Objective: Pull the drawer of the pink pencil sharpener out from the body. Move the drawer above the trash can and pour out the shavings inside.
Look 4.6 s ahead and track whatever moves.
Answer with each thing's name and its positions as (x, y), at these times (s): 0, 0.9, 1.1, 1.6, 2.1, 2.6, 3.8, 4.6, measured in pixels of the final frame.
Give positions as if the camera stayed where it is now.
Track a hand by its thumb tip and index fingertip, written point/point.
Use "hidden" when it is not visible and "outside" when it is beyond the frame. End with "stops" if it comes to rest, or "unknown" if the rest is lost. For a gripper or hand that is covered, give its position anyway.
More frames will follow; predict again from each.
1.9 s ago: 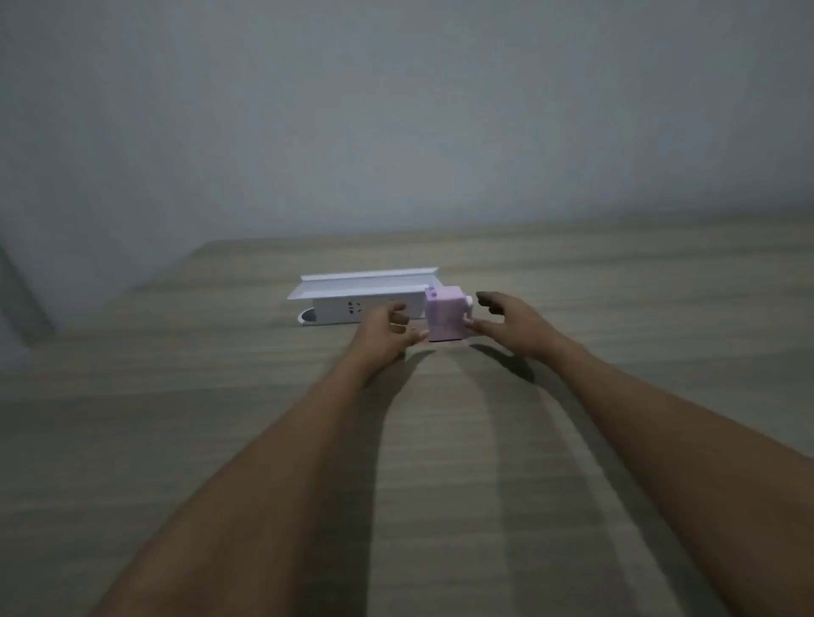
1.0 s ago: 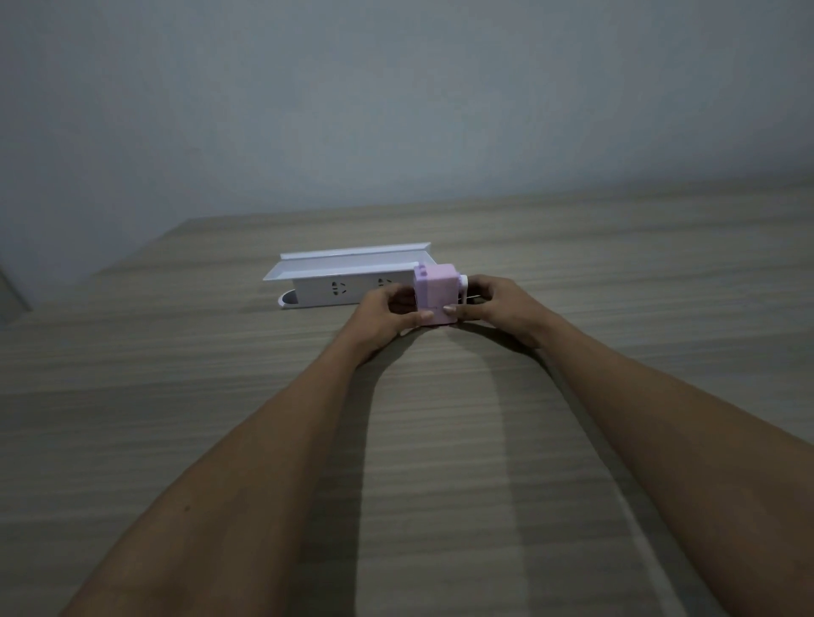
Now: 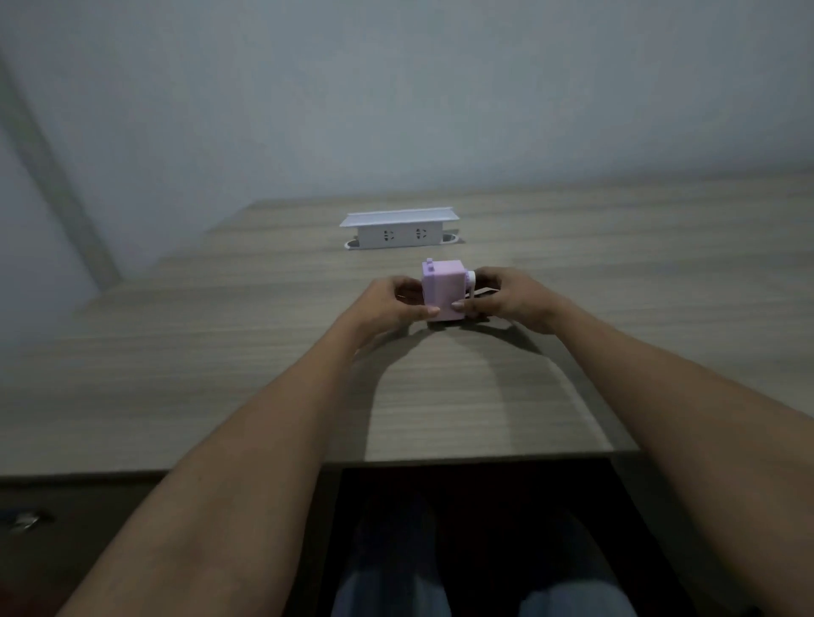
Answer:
small pink shavings drawer: (431, 312) (399, 317) (378, 307) (436, 216) (593, 188) outside outside outside
left hand: (436, 314)/(430, 292) (391, 330)/(384, 307) (369, 323)/(364, 300) (426, 231)/(415, 206) (578, 206)/(562, 175) outside outside outside
right hand: (461, 311)/(458, 291) (462, 321)/(461, 298) (466, 321)/(465, 294) (486, 225)/(484, 195) (616, 213)/(606, 179) outside outside outside

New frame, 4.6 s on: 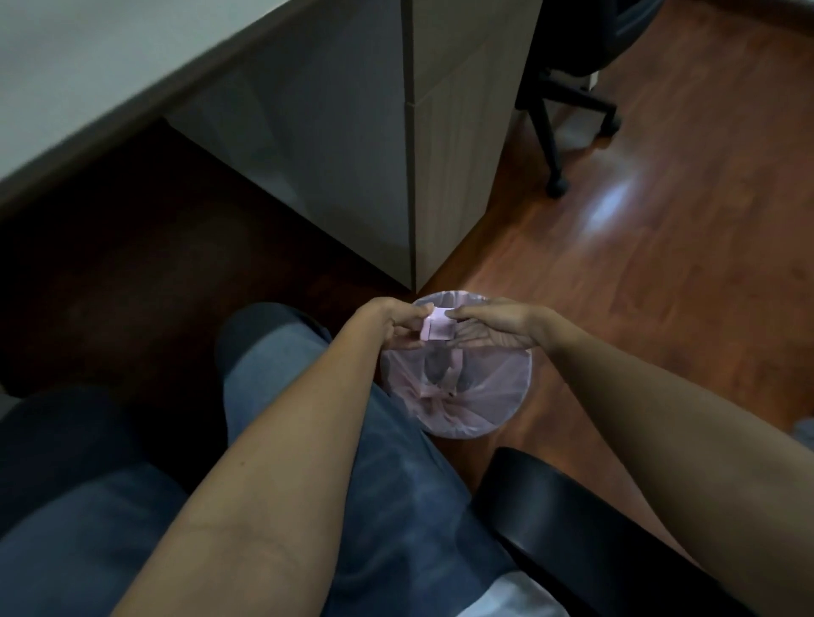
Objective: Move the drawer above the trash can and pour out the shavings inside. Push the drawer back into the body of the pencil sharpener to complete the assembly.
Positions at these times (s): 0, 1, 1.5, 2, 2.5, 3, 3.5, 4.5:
small pink shavings drawer: (439, 324) (436, 304) (450, 215) outside hidden hidden hidden outside
left hand: (432, 310)/(433, 324) (425, 315)/(417, 301) (438, 247)/(426, 203) outside unknown
right hand: (446, 317)/(443, 323) (453, 320)/(443, 305) (465, 249)/(460, 210) outside unknown

